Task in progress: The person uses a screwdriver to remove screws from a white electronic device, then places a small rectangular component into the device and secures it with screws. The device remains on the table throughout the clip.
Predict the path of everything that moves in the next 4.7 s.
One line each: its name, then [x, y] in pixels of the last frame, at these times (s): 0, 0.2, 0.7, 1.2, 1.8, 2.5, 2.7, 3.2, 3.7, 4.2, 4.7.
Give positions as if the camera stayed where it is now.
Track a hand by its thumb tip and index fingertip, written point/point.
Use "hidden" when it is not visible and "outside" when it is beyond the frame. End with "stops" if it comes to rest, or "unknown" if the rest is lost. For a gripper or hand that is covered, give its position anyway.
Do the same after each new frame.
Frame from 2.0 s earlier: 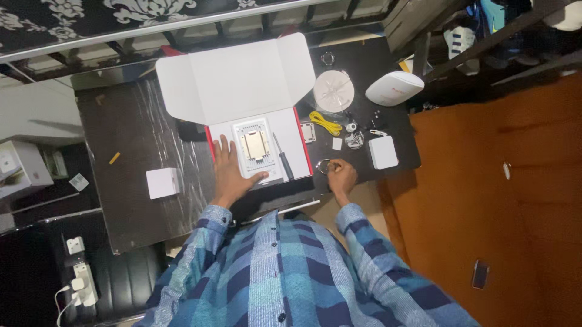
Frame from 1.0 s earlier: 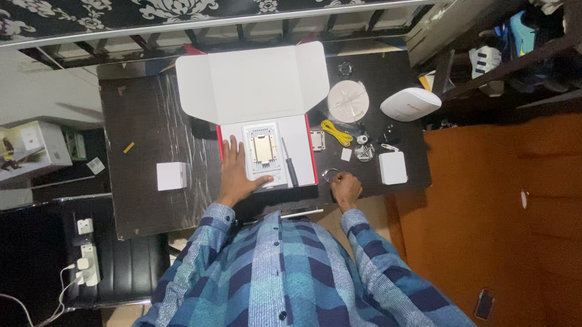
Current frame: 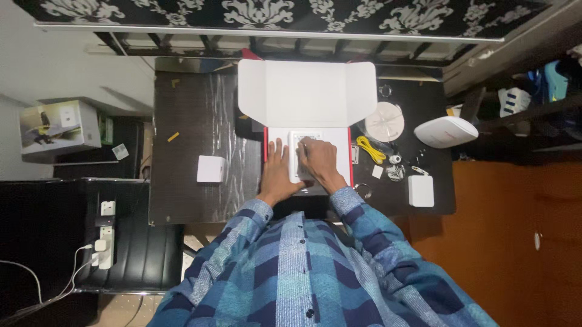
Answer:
black-handled screwdriver: [330, 173] [330, 173] [330, 173] [330, 173] [330, 173] [330, 173] [330, 173] [330, 173] [330, 173] [337, 167] [351, 155]
right hand: [299, 146]/[303, 147] [300, 156]/[302, 151] [299, 152]/[301, 149] [297, 145]/[300, 142] [297, 146]/[299, 143] [297, 145]/[300, 143] [298, 146]/[300, 145] [295, 144]/[303, 150] [335, 168]/[343, 162] [339, 175]/[343, 172] [362, 158]/[352, 156]

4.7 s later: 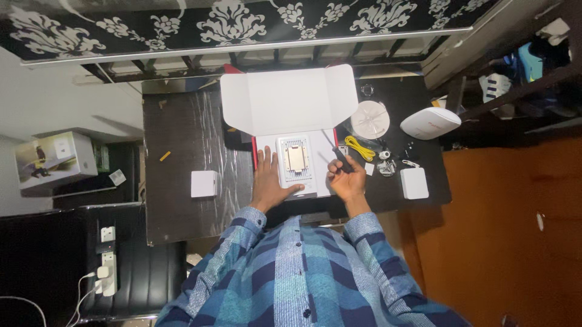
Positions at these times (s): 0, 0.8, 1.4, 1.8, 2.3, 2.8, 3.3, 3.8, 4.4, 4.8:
black-handled screwdriver: [338, 153] [318, 140] [307, 133] [306, 132] [298, 136] [292, 137] stops
right hand: [349, 156]/[339, 154] [314, 142]/[316, 135] [301, 136]/[304, 129] [299, 136]/[303, 127] [296, 141]/[295, 127] [286, 142]/[290, 135] [287, 140]/[284, 122] [294, 145]/[278, 130] [286, 142]/[279, 113] [284, 136]/[285, 121]

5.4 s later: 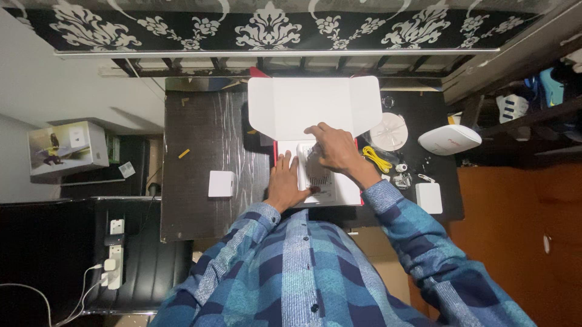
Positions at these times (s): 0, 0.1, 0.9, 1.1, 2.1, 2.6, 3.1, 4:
right hand: [322, 156]/[308, 131] [322, 158]/[305, 133] [316, 149]/[314, 122] [322, 156]/[310, 124] [320, 159]/[306, 140] [307, 146]/[315, 134] [320, 153]/[313, 123] [315, 151]/[317, 130]

